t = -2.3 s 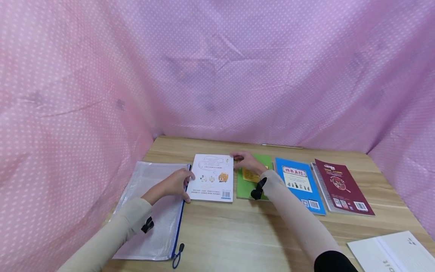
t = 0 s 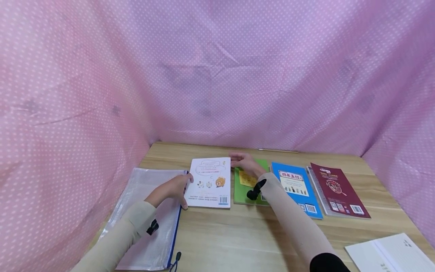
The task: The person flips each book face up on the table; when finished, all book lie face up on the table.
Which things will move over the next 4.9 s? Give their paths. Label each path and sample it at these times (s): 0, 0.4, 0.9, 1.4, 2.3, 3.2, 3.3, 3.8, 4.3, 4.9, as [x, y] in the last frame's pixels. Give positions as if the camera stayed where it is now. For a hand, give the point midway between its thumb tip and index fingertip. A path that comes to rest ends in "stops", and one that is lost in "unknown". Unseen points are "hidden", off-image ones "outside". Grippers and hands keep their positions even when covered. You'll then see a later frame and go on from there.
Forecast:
left hand: [188, 196] [188, 196] [188, 197] [188, 196] [191, 196] [192, 197] [192, 197] [193, 196] [194, 196] [197, 196]
right hand: [229, 160] [228, 160] [228, 159] [228, 156] [229, 155] [229, 154] [229, 154] [227, 151] stops

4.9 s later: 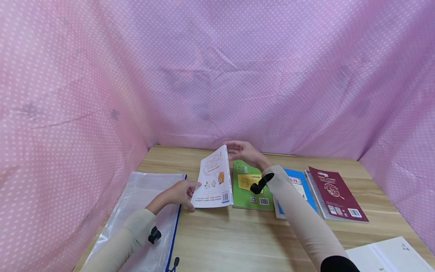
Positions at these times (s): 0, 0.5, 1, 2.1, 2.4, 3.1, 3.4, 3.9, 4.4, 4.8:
left hand: [196, 199] [197, 200] [199, 201] [203, 200] [203, 200] [206, 201] [206, 201] [208, 193] [210, 178] [210, 175]
right hand: [224, 152] [223, 151] [225, 150] [223, 148] [222, 147] [221, 145] [221, 144] [218, 144] stops

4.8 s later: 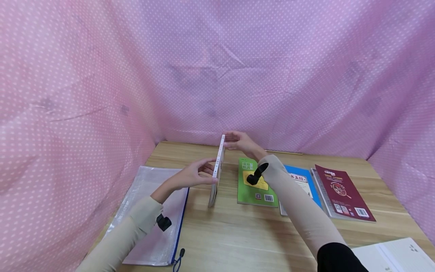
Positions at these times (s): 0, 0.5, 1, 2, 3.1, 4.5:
white children's book with orange cartoon cat: [217, 171] [216, 170] [215, 170] [213, 170] [211, 170] [206, 170]
left hand: [215, 171] [212, 170] [211, 170] [207, 170] [204, 169] [191, 167]
right hand: [222, 140] [219, 142] [219, 146] [218, 153] [216, 157] [217, 161]

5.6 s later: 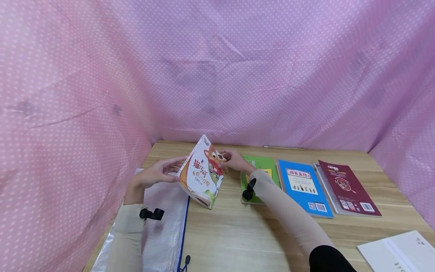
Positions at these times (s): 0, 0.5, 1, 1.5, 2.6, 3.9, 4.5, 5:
white children's book with orange cartoon cat: [203, 172] [208, 171] [210, 171] [210, 173] [212, 175] stops
left hand: [181, 170] [183, 170] [185, 172] [185, 173] [186, 179] [187, 186] stops
right hand: [216, 160] [220, 157] [223, 157] [224, 160] stops

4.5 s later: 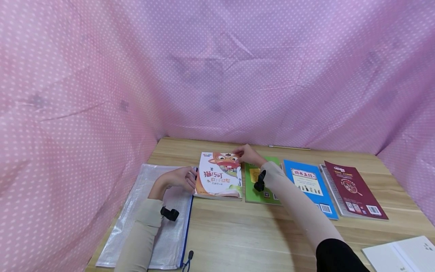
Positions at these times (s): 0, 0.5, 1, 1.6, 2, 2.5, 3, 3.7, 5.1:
left hand: [193, 186] [192, 186] [192, 183] [198, 181] [215, 180] [240, 183] [246, 188] [249, 190] [249, 192]
right hand: [232, 158] [233, 158] [233, 158] [240, 154] [259, 151] [275, 154] [276, 161] stops

